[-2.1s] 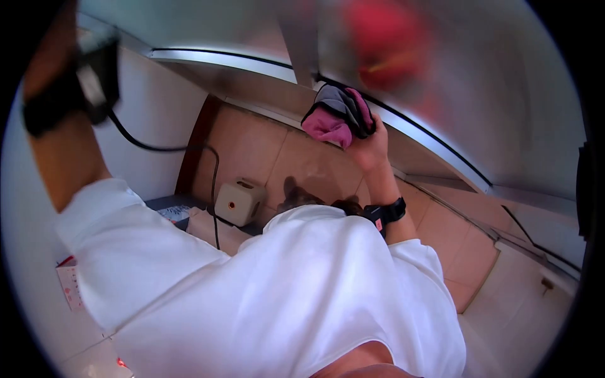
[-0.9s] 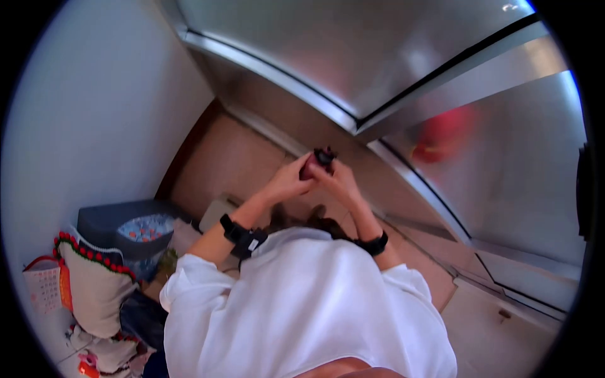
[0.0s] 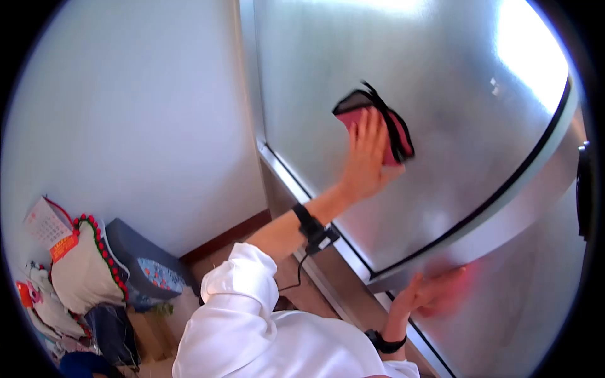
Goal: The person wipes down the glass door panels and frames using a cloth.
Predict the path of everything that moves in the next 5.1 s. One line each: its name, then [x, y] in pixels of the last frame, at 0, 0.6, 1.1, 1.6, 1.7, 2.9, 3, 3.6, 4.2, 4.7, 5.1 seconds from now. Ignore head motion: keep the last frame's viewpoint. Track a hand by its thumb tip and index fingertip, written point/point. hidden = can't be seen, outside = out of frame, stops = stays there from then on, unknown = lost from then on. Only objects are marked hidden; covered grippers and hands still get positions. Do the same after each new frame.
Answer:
pink and gray cleaning cloth: [378, 127] outside outside hidden hidden hidden hidden hidden hidden hidden hidden
left hand: [400, 160]/[380, 117] outside outside unknown
right hand: [422, 273]/[459, 271] [445, 267]/[468, 280] [439, 272]/[465, 289] [407, 246]/[437, 251] [406, 245]/[437, 249] [488, 346]/[495, 362] [489, 337]/[498, 354] [427, 264]/[462, 279] [465, 256]/[493, 275] [477, 337]/[489, 354] unknown

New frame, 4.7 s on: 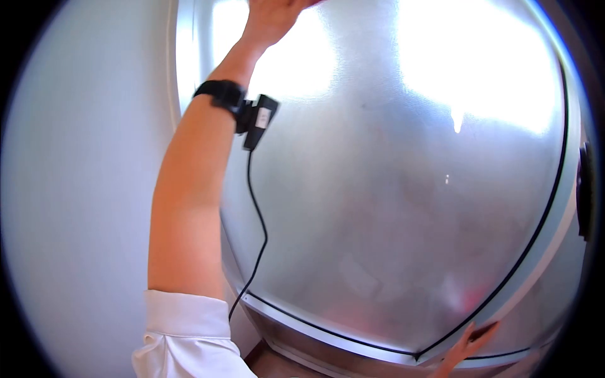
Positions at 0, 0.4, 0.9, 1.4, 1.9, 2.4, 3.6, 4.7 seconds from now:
pink and gray cleaning cloth: [310, 2] outside hidden hidden hidden hidden hidden hidden
right hand: [476, 325]/[498, 322] [527, 325]/[545, 319] unknown

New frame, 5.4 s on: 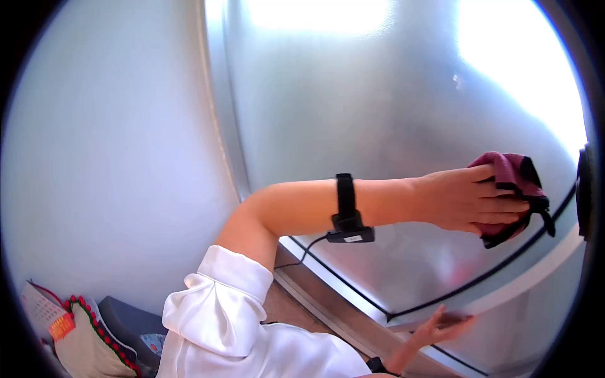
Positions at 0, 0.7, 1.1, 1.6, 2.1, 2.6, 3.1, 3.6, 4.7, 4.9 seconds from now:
pink and gray cleaning cloth: [507, 197] [319, 84] [388, 56] hidden [527, 146] [304, 63] [354, 122] hidden [273, 69] [304, 78]
left hand: [482, 223]/[513, 213] [344, 106]/[318, 71] [425, 98]/[392, 42] unknown
right hand: [445, 306]/[474, 313] [479, 361]/[494, 372] [496, 362]/[512, 372] unknown

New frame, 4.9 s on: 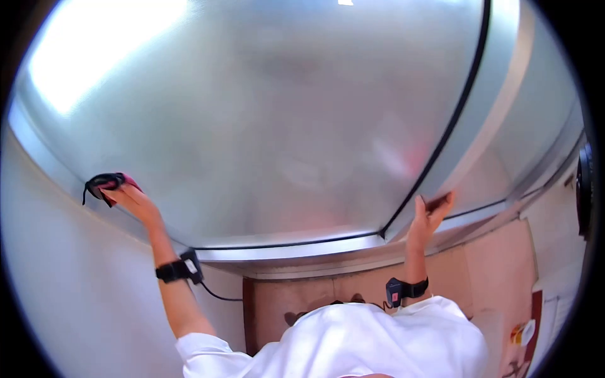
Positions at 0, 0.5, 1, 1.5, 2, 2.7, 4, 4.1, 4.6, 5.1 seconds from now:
pink and gray cleaning cloth: [112, 187] [396, 131] [291, 166] [132, 204] [204, 206] [403, 183] [256, 224] [308, 217] [383, 210] [214, 233]
left hand: [124, 180]/[101, 186] [396, 161]/[401, 134] [300, 194]/[296, 171] [153, 202]/[132, 202] [228, 204]/[196, 209] [387, 193]/[405, 176] [279, 221]/[260, 218] [327, 217]/[302, 212] [363, 219]/[383, 209] [234, 231]/[211, 227]
right hand: [420, 197]/[447, 187] [411, 204]/[438, 193] [419, 194]/[444, 185] [418, 195]/[446, 188] [412, 205]/[444, 194] [411, 205]/[438, 187] [410, 210]/[440, 195] [408, 212]/[438, 195] [408, 209]/[436, 194] [413, 204]/[433, 189]

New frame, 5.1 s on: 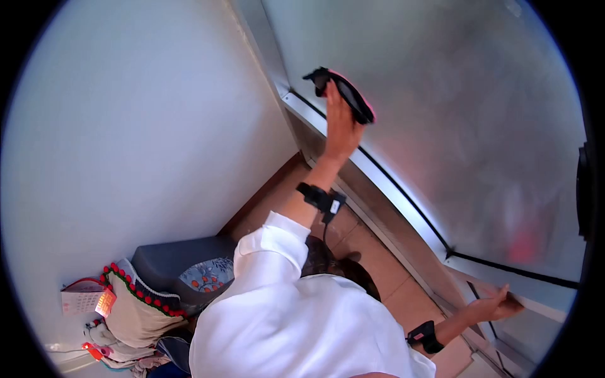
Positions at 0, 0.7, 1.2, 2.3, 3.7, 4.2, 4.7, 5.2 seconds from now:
pink and gray cleaning cloth: [342, 94] [311, 102] [423, 188] [460, 250] [294, 102] [374, 168] [402, 229] [412, 226]
left hand: [367, 115]/[345, 85] [318, 97]/[316, 95] [431, 210]/[429, 184] [447, 237]/[463, 252] [289, 107]/[293, 100] [369, 176]/[370, 178] [399, 223]/[406, 222] [405, 222]/[407, 209]
right hand: [510, 284]/[525, 293] [510, 284]/[527, 294] [506, 284]/[525, 293] [504, 283]/[523, 294] [503, 283]/[521, 295] [512, 280]/[528, 294] [468, 279]/[485, 265] [413, 227]/[420, 221]

